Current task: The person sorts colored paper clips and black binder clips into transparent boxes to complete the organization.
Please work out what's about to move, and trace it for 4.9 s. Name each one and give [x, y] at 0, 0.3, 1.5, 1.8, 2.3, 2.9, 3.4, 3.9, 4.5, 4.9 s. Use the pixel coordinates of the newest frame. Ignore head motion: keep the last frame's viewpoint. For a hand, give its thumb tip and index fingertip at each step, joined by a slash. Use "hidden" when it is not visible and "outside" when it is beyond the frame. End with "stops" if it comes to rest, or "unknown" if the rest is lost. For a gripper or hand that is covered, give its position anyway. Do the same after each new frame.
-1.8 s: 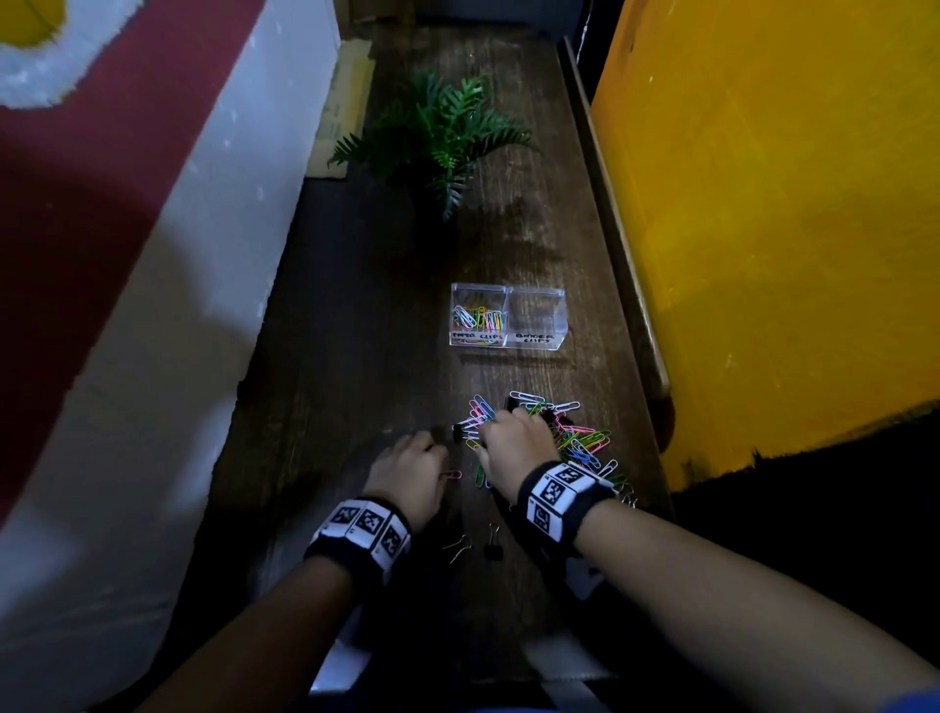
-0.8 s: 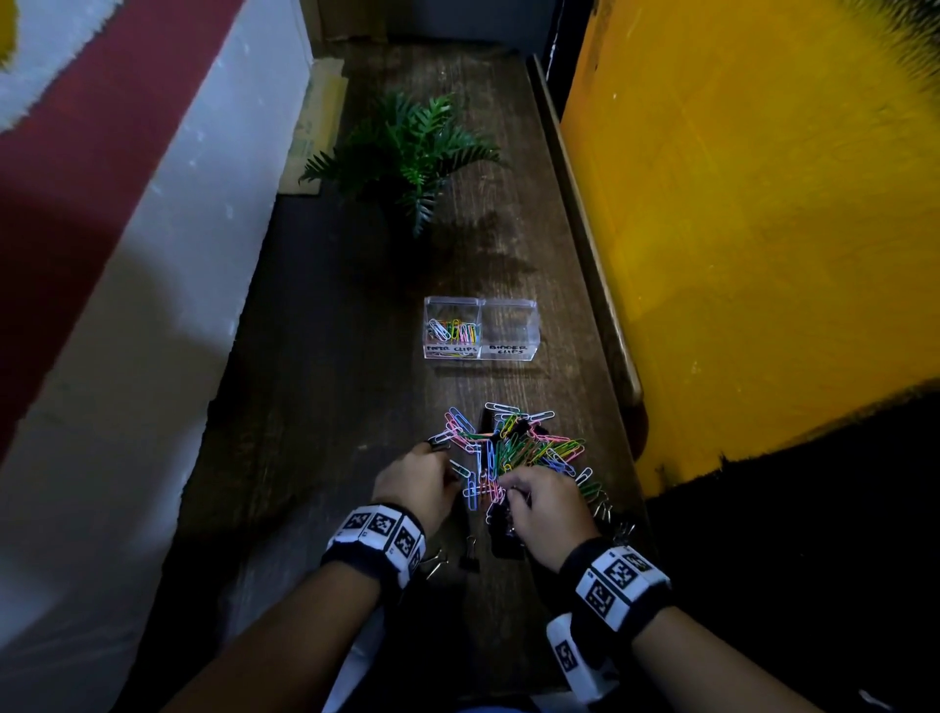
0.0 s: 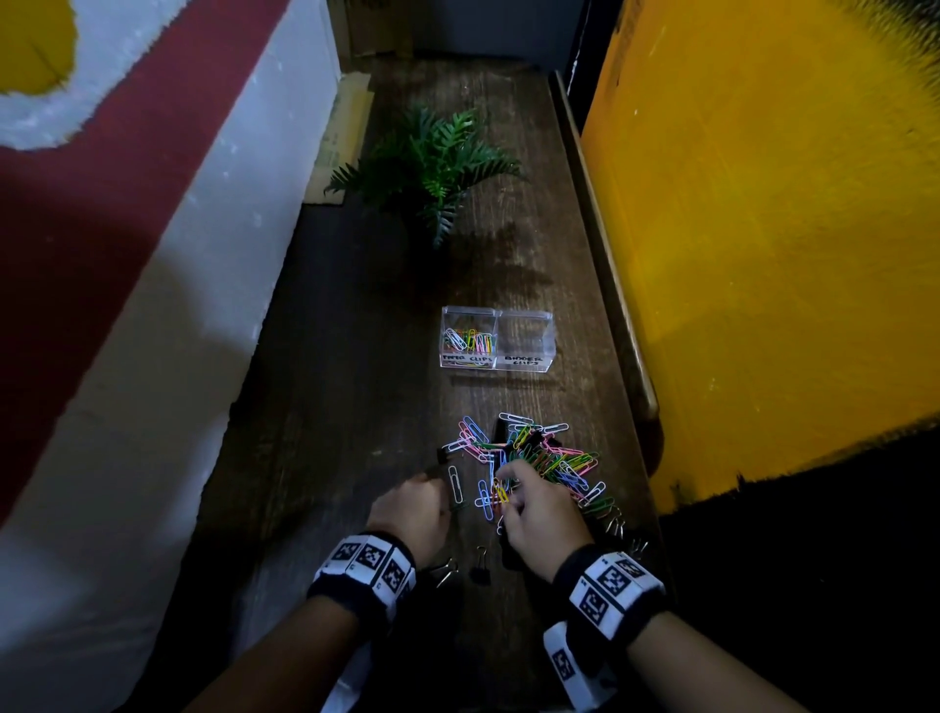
white paper clip: [455, 484] [455, 484] [456, 466] [494, 389] hidden hidden hidden hidden hidden hidden
white paper clip: [454, 445] [454, 445] [454, 445] [454, 445] [454, 445] [454, 445] [438, 459] [430, 462] [468, 403] hidden
blue paper clip: hidden hidden hidden hidden [483, 506] [483, 506] [467, 529] hidden hidden hidden
left hand: [449, 502]/[446, 502] [446, 515]/[441, 510] [444, 369]/[445, 363] [472, 328]/[472, 320] [437, 475]/[452, 452] [439, 505]/[447, 493] [428, 503]/[439, 477] [421, 463]/[420, 452] [461, 420]/[475, 414] [461, 428]/[455, 421]
right hand: [508, 508]/[496, 483] [484, 485]/[474, 486] [461, 473]/[466, 476] [496, 404]/[500, 414] [473, 338]/[466, 329] [502, 512]/[496, 502] [479, 604]/[475, 582] [476, 535]/[469, 525] [465, 542]/[470, 563] [457, 544]/[464, 561]

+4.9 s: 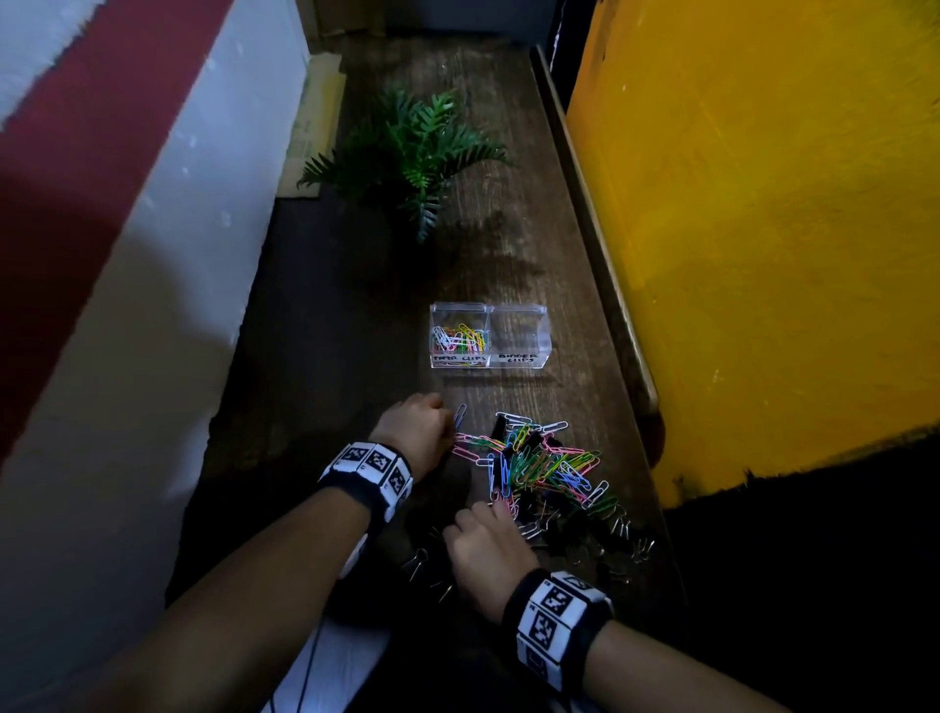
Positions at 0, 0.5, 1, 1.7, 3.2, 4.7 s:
pink paper clip: [467, 438] [423, 438] [444, 363] hidden hidden hidden
white paper clip: [554, 428] [554, 428] [554, 428] [554, 428] [559, 424] [506, 394]
left hand: [456, 433]/[450, 425] [422, 451]/[425, 442] [443, 379]/[446, 378] [454, 435]/[464, 431] [454, 410]/[453, 409] [453, 346]/[453, 346]
right hand: [458, 557]/[467, 573] [461, 529]/[457, 539] [489, 377]/[480, 377] [547, 378]/[535, 375] [565, 435]/[563, 424] [516, 404]/[523, 410]

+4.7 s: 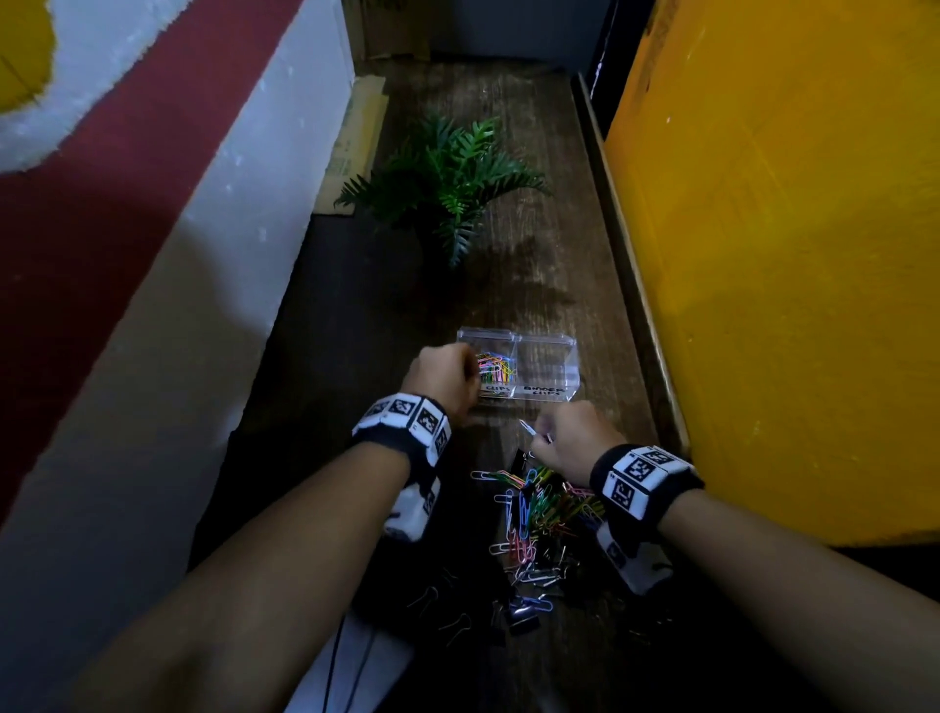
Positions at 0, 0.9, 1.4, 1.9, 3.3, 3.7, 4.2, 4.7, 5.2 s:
white paper clip: [483, 475] [483, 475] [483, 475] [483, 475] [483, 475] [491, 472] [501, 468] hidden hidden
left hand: [478, 376]/[477, 376] [499, 470]/[501, 459] [464, 477]/[468, 448] [483, 694]/[456, 552] [514, 550]/[508, 537] [522, 497]/[500, 488] [502, 473]/[492, 478] [480, 363]/[471, 358] [479, 445]/[482, 437]
right hand: [539, 440]/[546, 447] [545, 405]/[541, 411] [550, 445]/[551, 444] [646, 665]/[662, 589] [532, 701]/[544, 673] [527, 697]/[540, 672] [544, 652]/[534, 611] [531, 703]/[526, 665] [540, 589]/[541, 575]

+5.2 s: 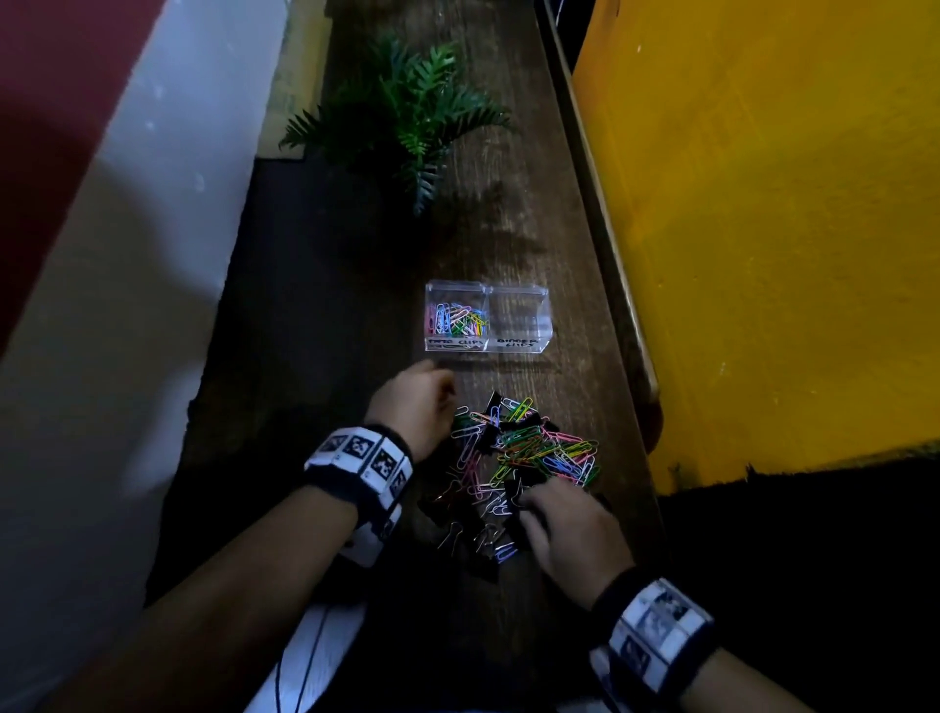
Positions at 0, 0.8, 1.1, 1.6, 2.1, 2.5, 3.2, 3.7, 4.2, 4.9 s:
green paper clip: [452, 414] [455, 413] [448, 324] hidden hidden hidden hidden hidden hidden hidden
pink paper clip: [564, 438] [565, 426] [533, 372] [470, 313] hidden hidden hidden hidden hidden hidden
white paper clip: hidden [467, 432] [467, 432] [467, 432] [467, 432] [467, 432] [461, 407] [457, 387] hidden hidden
blue paper clip: [505, 553] [505, 553] [505, 553] [505, 553] [505, 553] [509, 562] [520, 511] [528, 473] hidden hidden
left hand: [454, 400]/[457, 392] [445, 419]/[442, 414] [448, 333]/[447, 335] [432, 402]/[442, 397] [450, 472]/[461, 465] [450, 469]/[457, 464] [460, 433]/[462, 427] [447, 401]/[445, 403] [440, 352]/[442, 346] [457, 439]/[450, 444]
right hand: [520, 533]/[521, 520] [572, 431]/[576, 441] [538, 379]/[542, 394] [479, 311]/[477, 315] [528, 624]/[507, 583] [533, 627]/[514, 579] [532, 602]/[523, 608] [529, 480]/[530, 467] [497, 321]/[495, 313] [612, 502]/[598, 479]

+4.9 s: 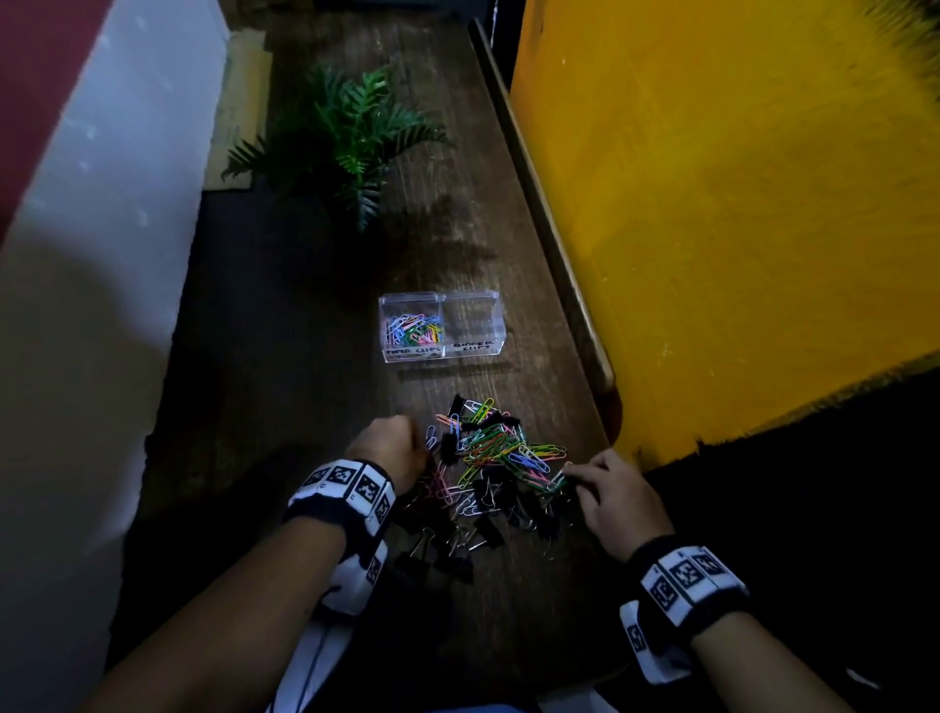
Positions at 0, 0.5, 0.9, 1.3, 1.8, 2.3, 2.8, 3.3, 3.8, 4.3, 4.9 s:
bunch of pink and blue paper clips: hidden hidden hidden [529, 419] [452, 322] [412, 312] hidden hidden hidden hidden hidden
blue paper clip: [430, 437] [430, 437] [430, 437] [430, 437] [430, 437] [430, 437] [430, 437] [430, 437] [404, 427] [412, 430] [413, 419]
left hand: [422, 445]/[416, 451] [411, 440]/[412, 437] [405, 437]/[412, 432] [407, 386]/[424, 384] [404, 336]/[416, 317] [372, 391]/[383, 365] [388, 425]/[397, 406] [423, 464]/[436, 442] [394, 439]/[395, 432] [398, 432]/[392, 433] [404, 425]/[399, 424]
right hand: [578, 490]/[562, 469] [557, 484]/[553, 475] [550, 476]/[553, 476] [541, 440]/[548, 445] [464, 337]/[470, 341] [418, 318]/[420, 322] [407, 345]/[405, 335] [544, 423]/[532, 416] [564, 461]/[551, 444] [552, 450]/[554, 456] [555, 450]/[565, 451]

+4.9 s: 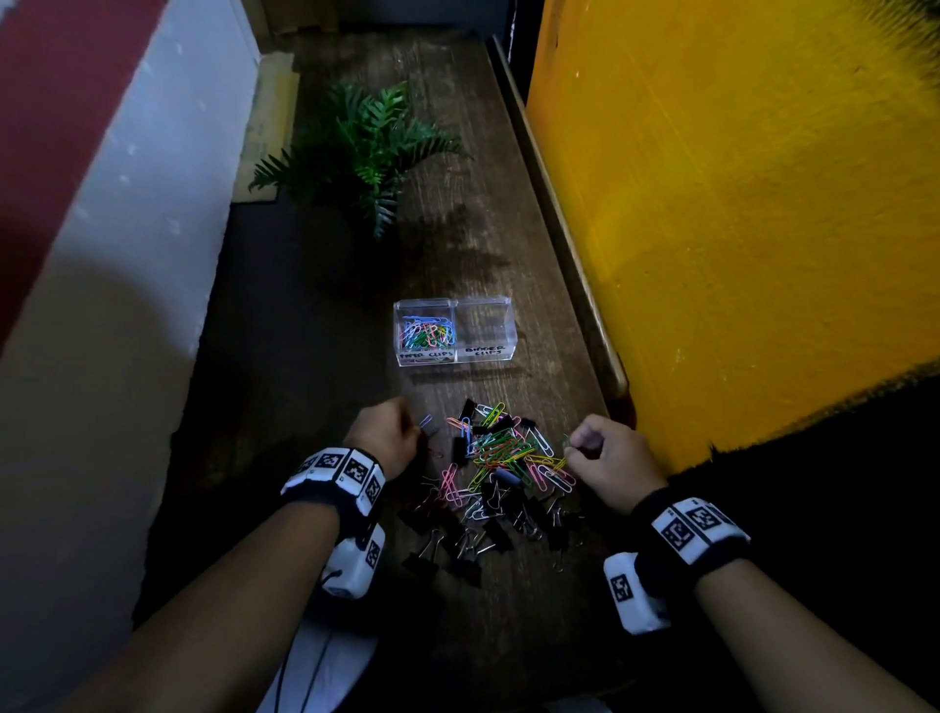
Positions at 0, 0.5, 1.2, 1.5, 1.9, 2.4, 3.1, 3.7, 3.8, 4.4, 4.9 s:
blue paper clip: [425, 422] [419, 317] hidden hidden hidden hidden hidden hidden hidden hidden hidden
linked yellow and green paper clips: [558, 456] [538, 399] [430, 297] [427, 338] hidden hidden hidden hidden hidden hidden hidden
pink paper clip: hidden hidden hidden [446, 482] hidden hidden [424, 435] [402, 436] [396, 433] [401, 376] [406, 334]
left hand: [416, 427]/[411, 426] [417, 343]/[422, 339] [415, 383]/[409, 358] [413, 446]/[414, 424] [452, 500]/[470, 478] [442, 474]/[448, 468] [426, 444]/[423, 444] [404, 446]/[403, 425] [398, 443]/[397, 426] [404, 386]/[415, 383] [396, 346]/[410, 332]
right hand: [565, 455]/[575, 456] [543, 392]/[554, 372] [441, 298]/[436, 289] [444, 331]/[432, 331] [503, 399]/[486, 398] [519, 530]/[515, 514] [479, 487]/[469, 480] [454, 486]/[451, 473] [448, 477]/[449, 470] [438, 496]/[438, 488] [436, 421]/[446, 434]

